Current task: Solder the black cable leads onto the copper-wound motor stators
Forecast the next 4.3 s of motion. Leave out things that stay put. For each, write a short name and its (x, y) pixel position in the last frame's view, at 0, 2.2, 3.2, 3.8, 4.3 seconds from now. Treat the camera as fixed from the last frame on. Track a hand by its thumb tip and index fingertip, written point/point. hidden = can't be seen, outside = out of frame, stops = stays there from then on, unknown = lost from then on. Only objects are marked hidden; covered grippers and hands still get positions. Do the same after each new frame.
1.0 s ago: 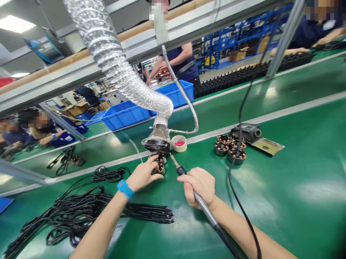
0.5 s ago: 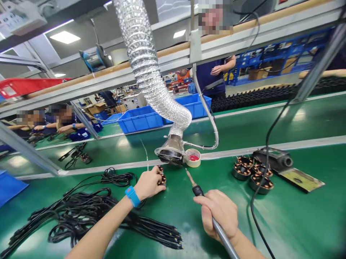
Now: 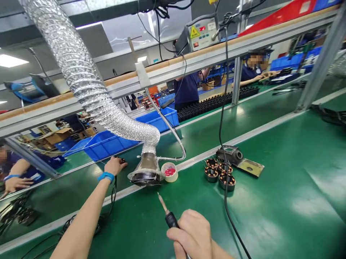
soldering iron: (176, 229) (167, 238) (176, 251) (187, 241) (226, 198)
pair of copper-wound stators with black cables: (120, 163) (18, 228) stops
coiled black cable bundle: hidden outside (83, 216) (66, 237) (72, 240)
left hand: (127, 164)/(123, 166) outside (76, 228)/(86, 212) (148, 244)/(145, 246) (155, 257)/outside
right hand: (178, 238)/(170, 238) (165, 231)/(156, 239) (166, 234)/(160, 235) (177, 224)/(171, 224) (223, 194)/(213, 185)

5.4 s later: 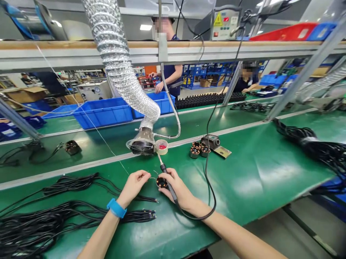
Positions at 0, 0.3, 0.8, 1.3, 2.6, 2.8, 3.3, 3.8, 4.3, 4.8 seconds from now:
soldering iron: (169, 183) (161, 178) (160, 176) (159, 178) (160, 179) (160, 180) (162, 178) (160, 177) (155, 174) (152, 179)
copper-wound motor stator: (162, 183) (155, 178) (153, 177) (152, 178) (152, 179) (153, 179) (155, 179) (153, 177) (149, 174) (149, 179)
left hand: (152, 174)/(151, 178) (151, 173)/(150, 180) (145, 171)/(145, 175) (146, 174)/(149, 171) (148, 169)/(146, 174) (145, 168)/(145, 173) (150, 202)/(147, 202) (143, 179)/(143, 177) (142, 176)/(143, 177) (147, 183)/(148, 185)
right hand: (162, 189)/(158, 177) (157, 185)/(151, 174) (153, 184)/(150, 172) (154, 184)/(149, 174) (154, 185)/(150, 175) (154, 185)/(150, 174) (156, 184)/(153, 173) (152, 183)/(150, 170) (145, 174)/(145, 168) (144, 179)/(142, 172)

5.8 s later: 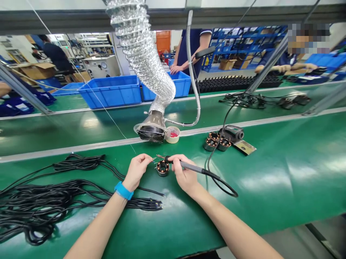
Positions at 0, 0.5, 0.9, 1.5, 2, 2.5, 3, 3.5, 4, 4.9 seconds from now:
soldering iron: (187, 165) (182, 166) (183, 164) (183, 164) (182, 165) (183, 166) (183, 166) (182, 167) (164, 168) (182, 169)
right hand: (174, 158)/(168, 160) (170, 160)/(165, 162) (172, 158)/(166, 161) (173, 158)/(167, 161) (172, 159)/(166, 162) (173, 159)/(167, 162) (173, 160)/(167, 162) (171, 160)/(165, 162) (157, 162)/(149, 156) (172, 163)/(166, 165)

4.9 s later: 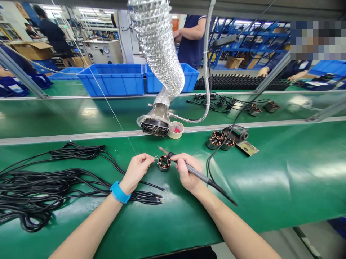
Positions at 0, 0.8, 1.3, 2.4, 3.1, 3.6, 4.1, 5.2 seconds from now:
soldering iron: (188, 166) (190, 171) (191, 170) hidden (172, 163) (184, 168) (190, 183) (195, 179)
right hand: (178, 159)/(171, 160) (182, 163)/(172, 168) (183, 162)/(173, 167) unknown

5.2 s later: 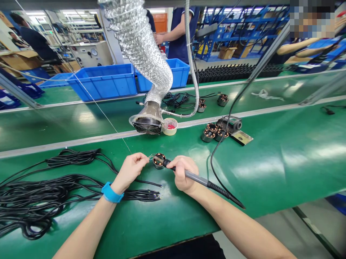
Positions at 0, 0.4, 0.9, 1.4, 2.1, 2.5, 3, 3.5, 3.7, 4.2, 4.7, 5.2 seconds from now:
soldering iron: (187, 173) (187, 173) (176, 178) (162, 162) (162, 160) (163, 163) (162, 164) (164, 162) (164, 162) (164, 162) (164, 162) (167, 164)
right hand: (178, 161)/(167, 169) (177, 162)/(167, 169) (165, 167)/(160, 167) (156, 165)/(150, 153) (157, 165)/(152, 153) (158, 165)/(152, 153) (158, 163)/(151, 155) (157, 161)/(152, 152) (157, 161)/(152, 153) (157, 161)/(152, 153) stops

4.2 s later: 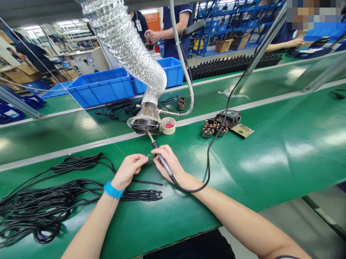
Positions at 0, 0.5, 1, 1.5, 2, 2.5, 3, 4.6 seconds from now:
soldering iron: (163, 161) (163, 161) (166, 163) (208, 146) (212, 129) (192, 156) (164, 163) (161, 157)
coiled black cable bundle: (78, 163) (78, 163) (76, 163) (72, 168) (74, 166) (78, 163) stops
copper-wound motor stator: (158, 158) (158, 158) (159, 159) (162, 161) (157, 145) (154, 140) stops
copper-wound motor stator: hidden hidden hidden (221, 128) (213, 123) (185, 154) (155, 168) hidden
left hand: (150, 157)/(148, 161) (148, 155)/(145, 161) (148, 155)/(147, 160) (136, 152)/(138, 154) (159, 153)/(159, 149) (153, 163)/(152, 173) (151, 158)/(152, 164) (172, 163)/(173, 161)
right hand: (156, 160)/(151, 153) (156, 160)/(151, 153) (157, 161)/(153, 154) (198, 144)/(194, 136) (208, 134)/(205, 129) (185, 157)/(182, 153) (156, 173)/(154, 163) (158, 183)/(156, 169)

